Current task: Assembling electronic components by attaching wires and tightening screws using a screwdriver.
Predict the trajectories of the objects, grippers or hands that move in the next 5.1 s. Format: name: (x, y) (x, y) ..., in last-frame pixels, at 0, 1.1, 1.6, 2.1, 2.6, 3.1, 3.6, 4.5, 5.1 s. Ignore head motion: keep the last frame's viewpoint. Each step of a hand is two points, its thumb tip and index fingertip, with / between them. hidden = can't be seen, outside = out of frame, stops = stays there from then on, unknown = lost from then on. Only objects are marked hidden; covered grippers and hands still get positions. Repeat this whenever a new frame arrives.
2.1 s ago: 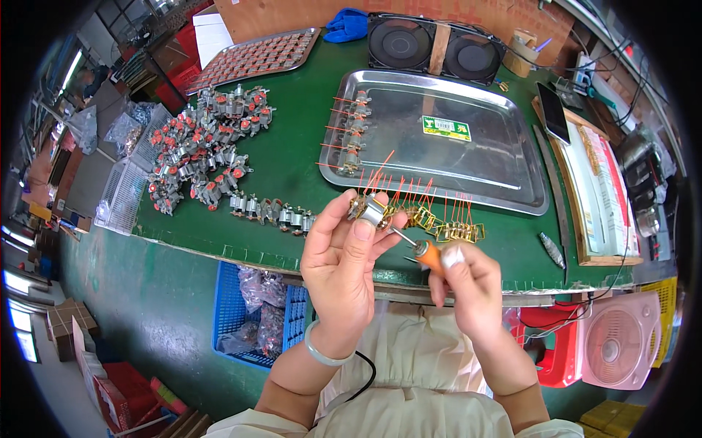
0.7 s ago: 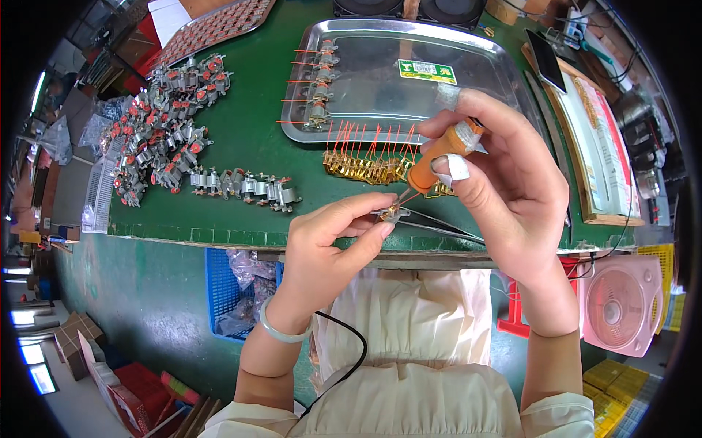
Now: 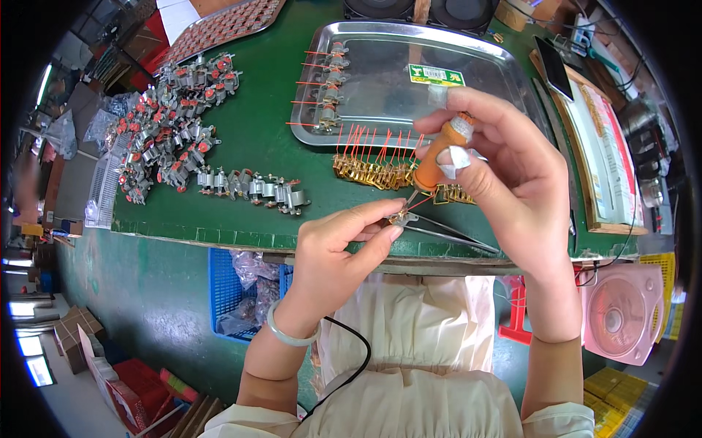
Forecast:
orange-handled screwdriver: (438, 160) (428, 157) (433, 167) (432, 164) (440, 179) (435, 187) (485, 209) (493, 231) (450, 235)
silver cylindrical meter component: (399, 219) (398, 216) (402, 214) (403, 215) (404, 217) (404, 217) (390, 203) (403, 208) (373, 166)
right hand: (453, 159)/(447, 95) (444, 151)/(429, 94) (435, 143)/(437, 89) (441, 155)/(429, 92) (420, 146)/(450, 142) (425, 159)/(450, 168) (443, 213)/(431, 196) (495, 179)/(458, 180) (443, 240)/(454, 216)

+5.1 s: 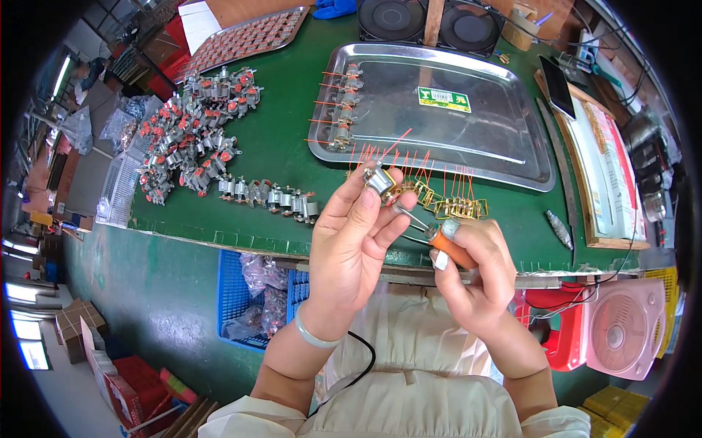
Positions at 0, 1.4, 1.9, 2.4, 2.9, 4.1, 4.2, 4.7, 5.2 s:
orange-handled screwdriver: (449, 246) (464, 221) (464, 233) (463, 237) (459, 248) (477, 269) (473, 273) (490, 237) (448, 242)
silver cylindrical meter component: (381, 182) (407, 209) (409, 209) (411, 209) (410, 204) (404, 198) (404, 198) (402, 204) (377, 193)
metal tweezers: (416, 234) hidden hidden hidden hidden (441, 226) (438, 227) (448, 257) (420, 238)
left hand: (366, 194)/(373, 162) (382, 208)/(386, 194) (387, 216)/(383, 202) (390, 218)/(384, 205) (384, 214)/(384, 202) (391, 215)/(385, 202) (393, 217)/(384, 202) (398, 229)/(382, 205) (375, 220)/(350, 187)
right hand: (442, 251)/(451, 228) (424, 226)/(418, 213) (420, 228)/(417, 208) (426, 229)/(419, 206) (420, 228)/(428, 204) (458, 243)/(455, 218) (458, 246)/(451, 224) (450, 256)/(433, 251) (422, 229)/(421, 202)

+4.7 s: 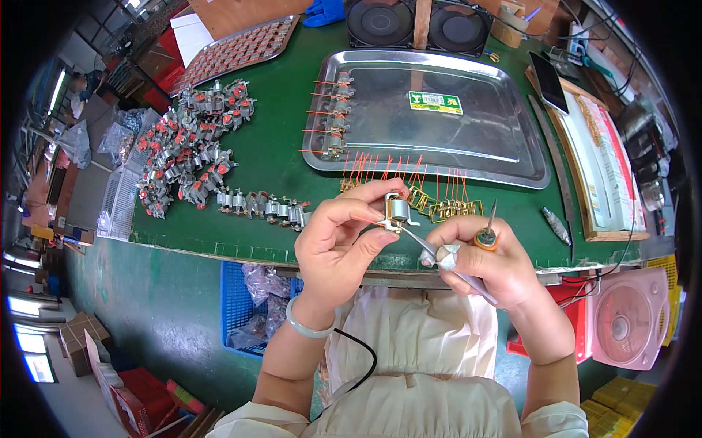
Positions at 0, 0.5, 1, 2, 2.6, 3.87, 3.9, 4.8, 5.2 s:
orange-handled screwdriver: (485, 239) (443, 245) (398, 230) (322, 207) (352, 192) (431, 191) (431, 190) (424, 247) (424, 267)
silver cylindrical meter component: (396, 210) (373, 202) (357, 63) (343, 69) stops
silver cylindrical meter component: (306, 218) (306, 218) (306, 218) (314, 217) (331, 210) (366, 203) (366, 203) (377, 218) (380, 230)
metal tweezers: (444, 261) (426, 244) stops
left hand: (394, 235)/(377, 212) (371, 227)/(344, 196) (317, 212)/(289, 163) (299, 231)/(297, 194) (324, 231)/(316, 190) (364, 218)/(344, 192) (362, 218)/(342, 190) (373, 224)/(360, 214) (373, 238)/(362, 228)
right hand: (446, 259)/(429, 255) (418, 233)/(415, 207) (372, 64)/(364, 56) (319, 235)/(323, 193) (315, 235)/(330, 216) (393, 212)/(401, 201) (395, 210)/(402, 199) (408, 230)/(385, 206) (412, 249)/(388, 221)

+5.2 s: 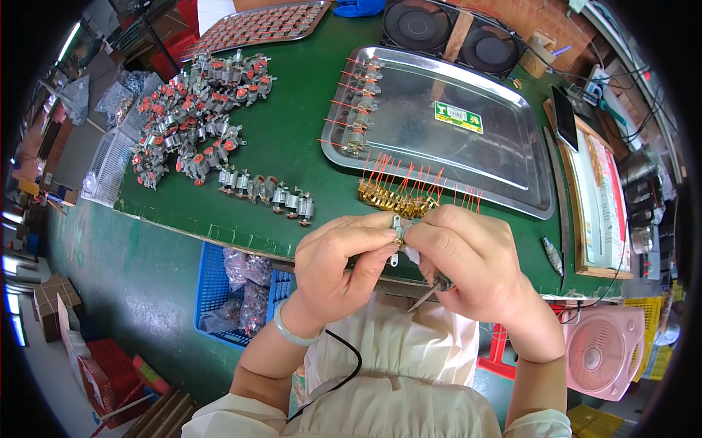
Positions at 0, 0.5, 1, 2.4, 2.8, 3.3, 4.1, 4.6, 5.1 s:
orange-handled screwdriver: (442, 283) (521, 219) (516, 253) (494, 234) (499, 235) (460, 276) (442, 268) (455, 260) (439, 266)
silver cylindrical meter component: (397, 238) (372, 228) (386, 216) (438, 234) (440, 234) (402, 209) (392, 203) (391, 205) (384, 205)
brass frame with red needle: hidden (480, 230) (480, 230) (442, 230) (444, 231) (405, 202) (396, 199) (395, 197) (387, 197)
left hand: (393, 246)/(385, 234) (365, 220)/(360, 185) (367, 209)/(377, 193) (426, 234)/(425, 216) (429, 235)/(427, 217) (390, 212)/(385, 175) (378, 215)/(373, 174) (373, 218)/(367, 175) (369, 218)/(361, 178)
right hand: (429, 262)/(416, 232) (490, 220)/(493, 193) (503, 248)/(503, 213) (462, 237)/(457, 188) (462, 237)/(465, 195) (457, 281)/(465, 251) (462, 284)/(443, 249) (482, 260)/(451, 248) (451, 253)/(433, 277)

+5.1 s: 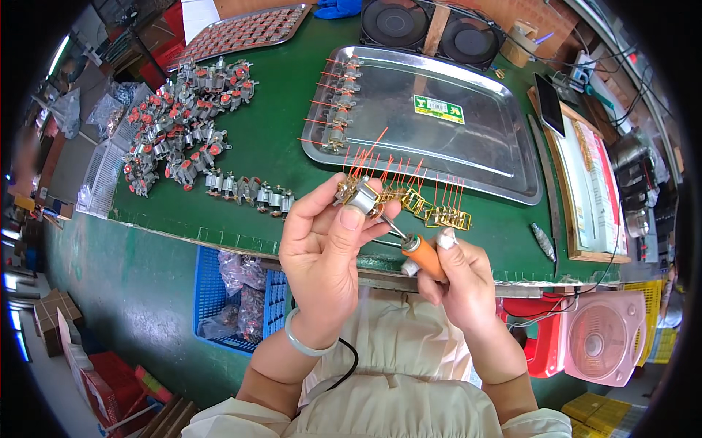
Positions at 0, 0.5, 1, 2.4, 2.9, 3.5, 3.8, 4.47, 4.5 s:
orange-handled screwdriver: (423, 256) (437, 250) (459, 201) (442, 197) (440, 187) (445, 200) (480, 220) (485, 239) (484, 238)
silver cylindrical meter component: (361, 197) (358, 202) (402, 242) (405, 242) (407, 242) (407, 242) (398, 234) (415, 240) (414, 239)
brass frame with red needle: (366, 191) (364, 195) (403, 243) (404, 243) (407, 243) (406, 243) (398, 235) (408, 238) (407, 237)
left hand: (346, 211)/(337, 173) (342, 212)/(336, 174) (396, 256)/(401, 226) (399, 251)/(403, 227) (399, 252)/(404, 227) (400, 252)/(404, 229) (391, 249)/(396, 218) (391, 222)/(412, 207) (391, 222)/(411, 207)
right hand: (433, 242)/(418, 268) (460, 234)/(455, 230) (459, 214)/(483, 139) (460, 184)/(454, 135) (447, 185)/(443, 122) (426, 165)/(452, 181) (481, 191)/(481, 192) (445, 226)/(441, 214) (447, 225)/(443, 213)

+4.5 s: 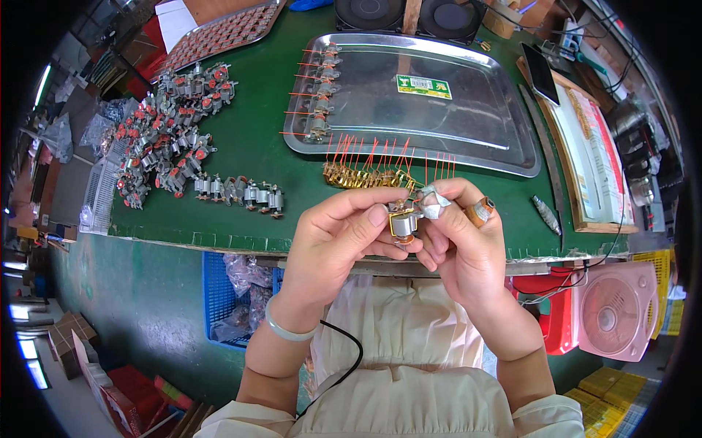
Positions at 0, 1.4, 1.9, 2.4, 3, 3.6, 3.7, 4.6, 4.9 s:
orange-handled screwdriver: (477, 215) (444, 248) (451, 242) (480, 245) (484, 223) (493, 242) (479, 260) (473, 239) (407, 248)
silver cylindrical meter component: (403, 222) (398, 200) (388, 201) (353, 192) (385, 208) (378, 200) (379, 198) (379, 197) (349, 184)
metal tweezers: (427, 232) (427, 232) (427, 232) (431, 226) (440, 240) (441, 225) (432, 223) (422, 246) (378, 225)
brass frame with red needle: (395, 221) (393, 203) (383, 202) (345, 188) (380, 201) (372, 197) (375, 199) (373, 197) (342, 183)
left hand: (375, 206)/(397, 189) (375, 206)/(370, 192) (359, 205)/(356, 185) (324, 197)/(333, 190) (354, 209)/(366, 202) (350, 205)/(361, 197) (355, 205)/(363, 195) (378, 225)/(359, 199) (350, 211)/(325, 182)
right hand: (435, 204)/(430, 192) (403, 226)/(417, 205) (405, 231)/(401, 212) (438, 241)/(435, 222) (437, 231)/(418, 222) (448, 240)/(437, 221) (445, 240)/(442, 215) (427, 251)/(409, 240) (409, 235)/(406, 218)

